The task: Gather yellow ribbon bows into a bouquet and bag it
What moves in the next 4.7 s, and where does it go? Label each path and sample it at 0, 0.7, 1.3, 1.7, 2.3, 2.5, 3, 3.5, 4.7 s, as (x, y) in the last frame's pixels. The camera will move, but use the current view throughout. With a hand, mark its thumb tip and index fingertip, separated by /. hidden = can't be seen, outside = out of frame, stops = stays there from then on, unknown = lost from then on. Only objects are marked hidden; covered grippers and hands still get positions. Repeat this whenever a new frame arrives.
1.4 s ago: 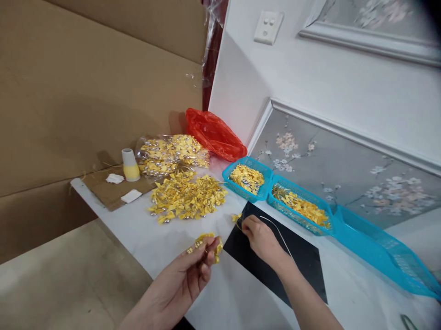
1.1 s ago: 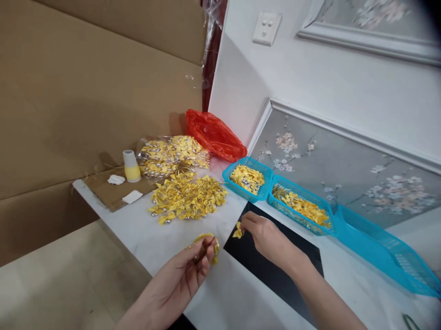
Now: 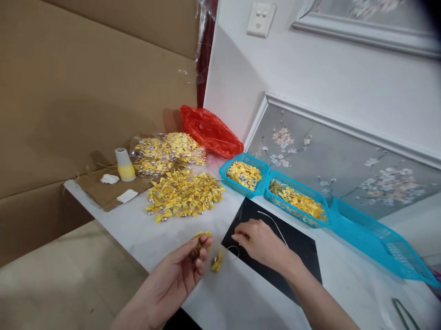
bunch of yellow ribbon bows: (201, 241) (206, 249) (206, 244) (210, 245) (214, 249) (216, 251) (220, 251) (220, 254) (221, 255)
yellow ribbon bow with loop: (246, 237) (239, 240) (230, 243) (224, 232) hidden hidden hidden hidden hidden
yellow ribbon bow with loop: (217, 262) (213, 238) hidden hidden hidden hidden hidden hidden hidden
left hand: (201, 242)/(206, 237) (207, 240)/(216, 243) (196, 236)/(211, 234) (202, 236)/(217, 235) (207, 239)/(221, 238) (208, 240)/(224, 241) (208, 244)/(228, 240) (211, 256)/(230, 246) (213, 257)/(220, 253)
right hand: (235, 237)/(237, 246) (220, 242)/(222, 252) (241, 239)/(219, 238) (234, 228)/(217, 217) (236, 245)/(218, 223) (235, 247)/(217, 226) (241, 249)/(228, 227) (242, 250)/(229, 228) (244, 252)/(229, 230)

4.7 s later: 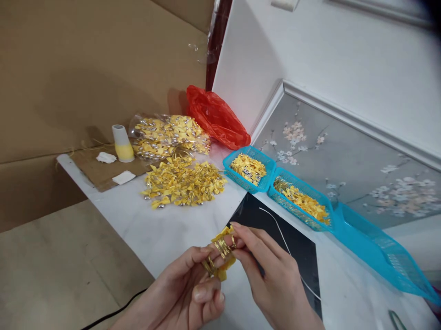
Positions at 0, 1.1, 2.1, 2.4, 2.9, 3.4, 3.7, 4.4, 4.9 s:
bunch of yellow ribbon bows: (220, 253) (195, 229) (203, 250) (204, 254) (202, 242) (200, 232) (196, 231) (202, 230) (194, 235)
yellow ribbon bow with loop: hidden (206, 197) (224, 248) (222, 256) hidden hidden hidden hidden hidden
yellow ribbon bow with loop: hidden hidden (215, 200) (215, 200) (214, 198) (216, 197) (216, 221) hidden hidden
left hand: (211, 254)/(218, 251) (192, 230)/(196, 220) (215, 246)/(220, 244) (214, 251)/(216, 251) (204, 245)/(208, 240) (196, 230)/(202, 223) (201, 232)/(204, 224) (199, 234)/(202, 230) (195, 240)/(200, 233)
right hand: (246, 252)/(232, 227) (208, 198)/(208, 195) (239, 240)/(222, 252) (224, 237)/(208, 244) (217, 198)/(219, 204) (223, 189)/(223, 198) (220, 218)/(218, 222) (221, 208)/(214, 204) (212, 188)/(207, 187)

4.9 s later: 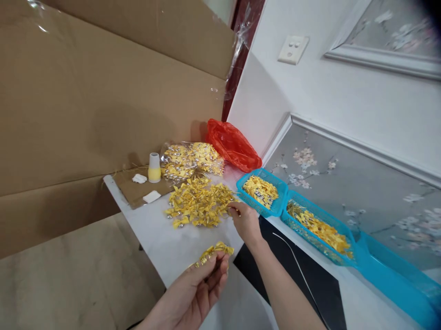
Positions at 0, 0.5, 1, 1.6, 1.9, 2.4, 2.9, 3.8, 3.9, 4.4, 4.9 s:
bunch of yellow ribbon bows: (216, 253) (222, 252) (222, 253) (217, 244) (221, 247) (225, 257) (224, 257) (226, 256) (228, 255) (234, 253) (227, 254)
yellow ribbon bow with loop: (223, 209) (242, 240) (232, 246) hidden hidden hidden hidden hidden hidden hidden hidden
yellow ribbon bow with loop: hidden (245, 247) (241, 245) (239, 248) (247, 249) (244, 270) hidden hidden hidden hidden hidden
yellow ribbon bow with loop: hidden hidden hidden (237, 207) (237, 207) (237, 207) (237, 207) (232, 209) (236, 214) (252, 241) hidden
left hand: (217, 258)/(221, 251) (228, 256)/(232, 249) (229, 260)/(229, 253) (215, 249)/(218, 239) (218, 249)/(223, 243) (231, 260)/(233, 255) (230, 264)/(231, 258) (221, 262)/(225, 258) (221, 259)/(224, 257) (235, 255)/(238, 250) (234, 260)/(237, 254)
right hand: (231, 208)/(226, 207) (246, 230)/(246, 236) (238, 271)/(221, 256) (252, 253)/(250, 256) (260, 245)/(251, 241) (239, 259)/(238, 266) (245, 267)/(226, 243) (240, 205)/(235, 205) (242, 206)/(237, 205) (262, 242)/(250, 241) (242, 265)/(233, 246)

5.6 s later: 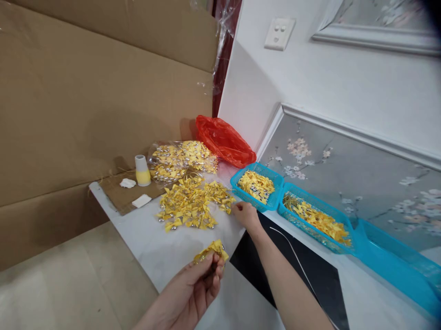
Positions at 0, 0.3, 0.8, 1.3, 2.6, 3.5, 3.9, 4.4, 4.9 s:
bunch of yellow ribbon bows: (213, 252) (215, 252) (219, 256) (227, 259) (237, 264) (236, 264) (233, 262) (231, 258) (233, 268)
yellow ribbon bow with loop: (226, 206) (231, 211) (247, 230) (269, 250) (272, 254) (266, 248) (269, 255) (282, 279) (247, 288)
left hand: (215, 258)/(220, 255) (215, 256)/(220, 256) (220, 257)/(224, 258) (228, 260)/(232, 262) (238, 274)/(240, 265) (232, 269)/(235, 266) (231, 264)/(234, 263) (232, 261)/(235, 253) (234, 271)/(238, 270)
right hand: (231, 204)/(233, 204) (234, 205)/(234, 208) (252, 223)/(246, 220) (268, 231)/(257, 226) (245, 300)/(229, 283) (280, 253)/(279, 256) (278, 251)/(272, 244) (290, 269)/(271, 275) (247, 282)/(229, 277)

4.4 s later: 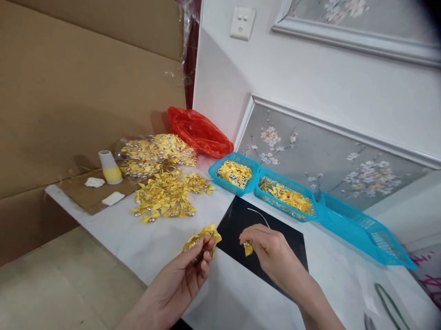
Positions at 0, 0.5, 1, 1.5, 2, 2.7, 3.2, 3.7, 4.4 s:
bunch of yellow ribbon bows: (205, 240) (206, 248) (200, 242) (183, 241) (190, 238) (193, 240) (188, 242) (189, 248) (194, 241)
yellow ribbon bow with loop: (248, 247) (217, 260) hidden hidden hidden hidden hidden hidden hidden
yellow ribbon bow with loop: hidden hidden hidden (204, 194) (215, 213) (202, 237) hidden hidden hidden
yellow ribbon bow with loop: hidden hidden hidden hidden hidden hidden (182, 213) (190, 217) (210, 224)
left hand: (205, 242)/(210, 236) (208, 251)/(211, 249) (196, 246)/(200, 243) (182, 246)/(186, 242) (192, 241)/(197, 236) (191, 239)/(198, 236) (183, 244)/(186, 240) (186, 250)/(190, 245) (196, 242)/(199, 236)
right hand: (255, 239)/(239, 246) (218, 256)/(200, 255) (219, 227)/(210, 216) (205, 190)/(208, 190) (218, 206)/(216, 209) (206, 243)/(201, 244) (200, 206)/(193, 206) (193, 208)/(192, 210) (219, 228)/(214, 230)

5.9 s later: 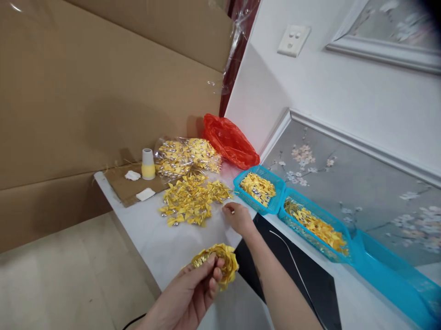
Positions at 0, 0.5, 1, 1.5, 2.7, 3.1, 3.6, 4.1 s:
bunch of yellow ribbon bows: (218, 261) (219, 262) (222, 258) (222, 262) (214, 254) (211, 254) (212, 252) (207, 263)
yellow ribbon bow with loop: (231, 212) (232, 223) (236, 268) hidden hidden hidden hidden hidden
yellow ribbon bow with loop: hidden (202, 219) (202, 219) (202, 219) (229, 260) hidden hidden hidden
left hand: (218, 260)/(220, 258) (219, 259)/(222, 260) (226, 260)/(229, 255) (220, 261)/(223, 257) (219, 256)/(222, 247) (217, 258)/(221, 255) (209, 252)/(213, 247) (208, 261)/(211, 257)
right hand: (226, 208)/(224, 210) (232, 214)/(233, 219) (240, 262)/(226, 260) (240, 259)/(229, 252) (233, 252)/(228, 256) (229, 261)/(215, 258) (232, 219)/(226, 219) (202, 213)/(200, 215)

